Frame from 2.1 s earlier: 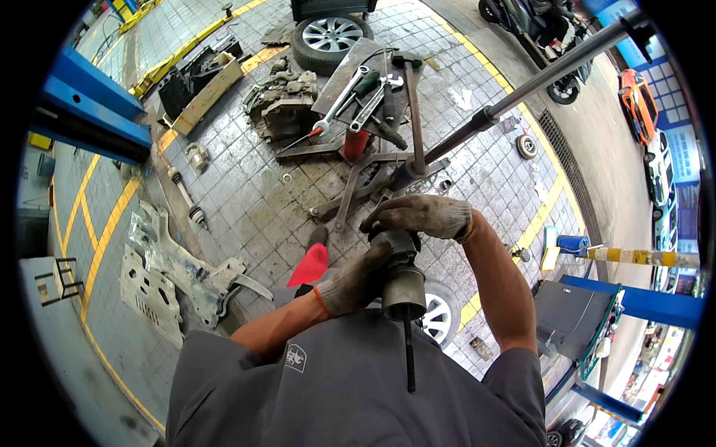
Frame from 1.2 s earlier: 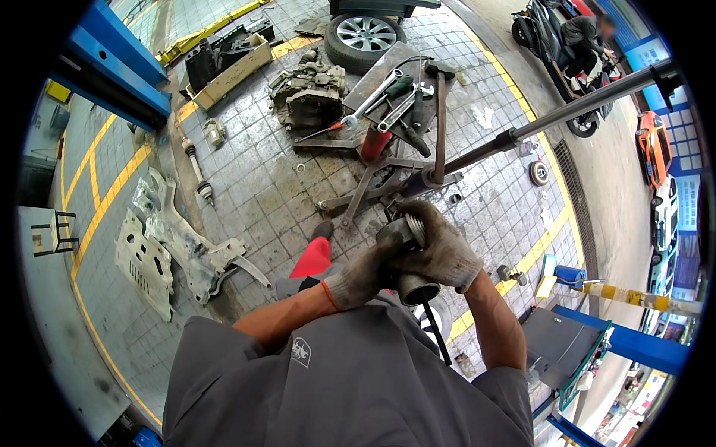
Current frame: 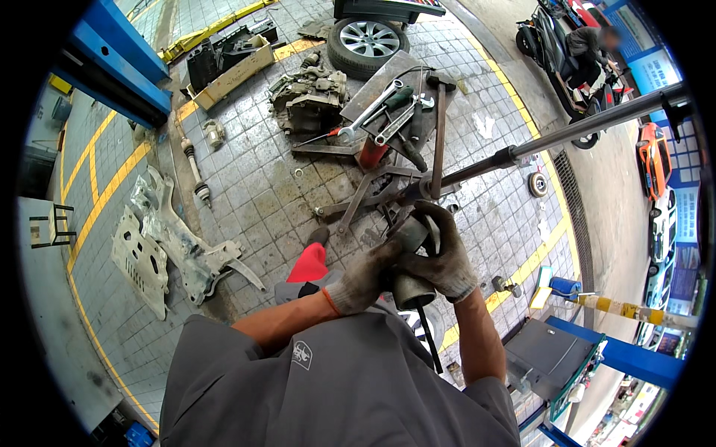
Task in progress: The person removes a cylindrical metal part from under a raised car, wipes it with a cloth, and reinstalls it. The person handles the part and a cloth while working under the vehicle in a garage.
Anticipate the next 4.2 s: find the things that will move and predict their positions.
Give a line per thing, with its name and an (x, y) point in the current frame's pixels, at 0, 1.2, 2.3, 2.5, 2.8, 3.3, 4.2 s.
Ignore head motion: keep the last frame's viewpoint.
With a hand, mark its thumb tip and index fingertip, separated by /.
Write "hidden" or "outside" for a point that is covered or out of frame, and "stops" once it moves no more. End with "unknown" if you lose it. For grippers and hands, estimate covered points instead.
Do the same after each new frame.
grey metal press sleeve with threaded rod: (413, 288) (402, 209) (421, 231) (422, 233) (420, 230) (430, 233) (462, 233)
black cylindrical bushing with metal end plates: (411, 236) (497, 306) (478, 294) (466, 275) (464, 271) (477, 276) (481, 260)
left hand: (394, 242)/(413, 236) (375, 183)/(369, 154) (405, 209)/(391, 166) (407, 209)/(395, 176) (398, 204)/(392, 177) (408, 210)/(403, 182) (429, 207)/(427, 186)
right hand: (402, 261)/(420, 204) (469, 340)/(527, 280) (451, 313)/(499, 278) (445, 289)/(501, 261) (452, 283)/(503, 260) (483, 288)/(509, 259) (494, 268)/(492, 236)

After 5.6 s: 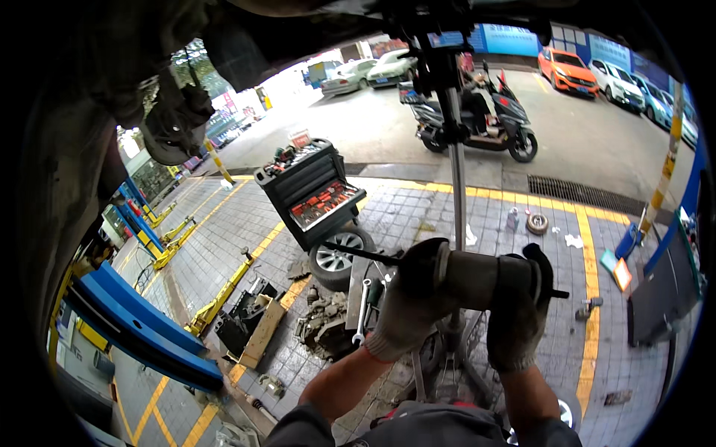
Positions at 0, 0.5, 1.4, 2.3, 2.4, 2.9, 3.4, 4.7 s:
grey metal press sleeve with threaded rod: (470, 280) (515, 224) (513, 49) hidden hidden hidden hidden hidden
black cylindrical bushing with metal end plates: (515, 284) (570, 233) (601, 221) outside outside outside hidden hidden
left hand: (460, 293)/(439, 241) (504, 233)/(470, 172) outside outside outside outside outside outside
right hand: (509, 282)/(525, 251) (600, 236)/(593, 184) (637, 228)/(629, 184) (475, 0)/outside outside outside unknown

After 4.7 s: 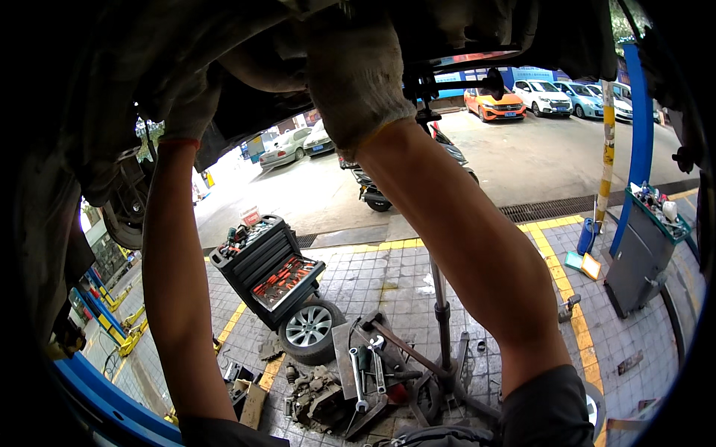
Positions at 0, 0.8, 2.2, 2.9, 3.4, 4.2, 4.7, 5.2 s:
grey metal press sleeve with threaded rod: hidden hidden (433, 10) (427, 11) (413, 8) (429, 1) hidden hidden
left hand: (224, 62)/(217, 40) (249, 66)/(239, 38) (378, 62)/(359, 40) (379, 52)/(407, 44) (379, 8)/outside (393, 10)/(378, 2) (400, 12)/(384, 3) (406, 16)/(390, 5)
right hand: (291, 13)/outside (431, 65)/(414, 16) outside outside outside outside outside outside

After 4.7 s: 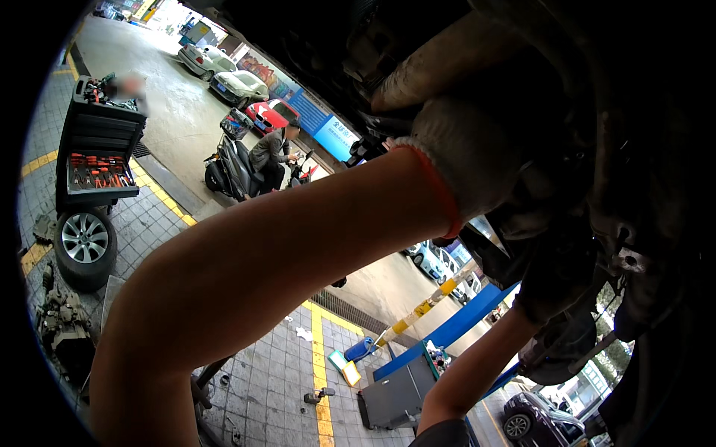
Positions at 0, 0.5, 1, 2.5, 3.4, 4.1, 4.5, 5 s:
grey metal press sleeve with threaded rod: hidden hidden hidden hidden hidden (524, 189) (513, 179) (511, 182)
left hand: (501, 163)/(498, 141) (494, 163)/(492, 142) (481, 167)/(483, 149) (545, 158)/(531, 125) (524, 167)/(523, 141) (506, 175)/(506, 150) (492, 164)/(491, 138) (490, 152)/(489, 127)
right hand: (577, 259)/(588, 227) (561, 251)/(571, 222) (572, 247)/(577, 222) (582, 246)/(576, 215) (565, 256)/(574, 223) (549, 255)/(563, 224) (553, 258)/(566, 227) (555, 253)/(567, 221)

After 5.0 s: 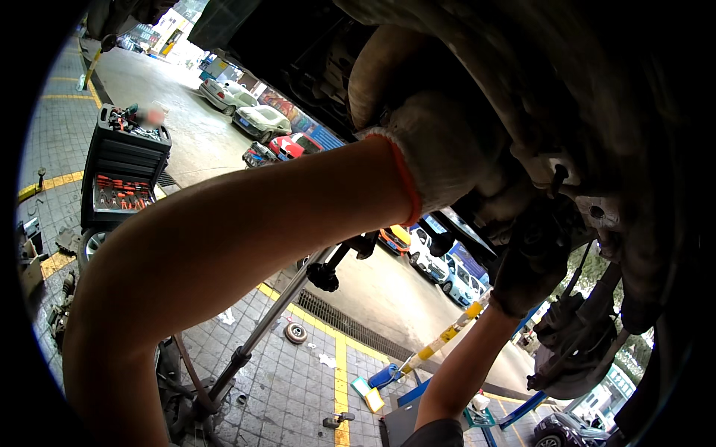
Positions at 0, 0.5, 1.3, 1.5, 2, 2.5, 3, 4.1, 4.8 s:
grey metal press sleeve with threaded rod: (492, 179) (494, 177) (485, 174) (480, 171) (464, 163) (459, 154) (447, 152) hidden hidden
black cylindrical bushing with metal end plates: hidden hidden (523, 224) (520, 225) (520, 222) (511, 215) (512, 211) (508, 207) (521, 210)
left hand: (465, 151)/(464, 128) (452, 155)/(452, 130) (441, 151)/(442, 126) (437, 151)/(438, 126) (441, 166)/(449, 142) (431, 169)/(440, 143) (416, 167)/(429, 142) unknown
right hand: (552, 248)/(561, 213) (547, 252)/(559, 212) (547, 254)/(552, 220) (542, 254)/(549, 224) (544, 254)/(546, 234) (554, 248)/(555, 221) (556, 250)/(561, 218) (519, 249)/(559, 231) (495, 227)/(546, 199)

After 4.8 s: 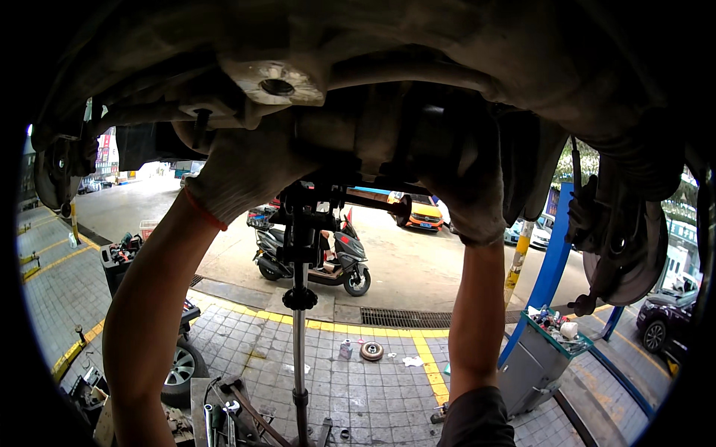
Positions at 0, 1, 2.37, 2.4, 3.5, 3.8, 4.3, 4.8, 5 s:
black cylindrical bushing with metal end plates: (431, 132) (424, 138) (414, 133) (415, 133) (417, 129) (416, 129) (419, 133) stops
right hand: (412, 168)/(454, 102) (410, 178)/(447, 118) (442, 152)/(444, 120) (444, 152)/(445, 119) (444, 148)/(438, 122) (441, 154)/(437, 121) (447, 171)/(448, 141) (319, 223)/(358, 182) (267, 202)/(312, 171)

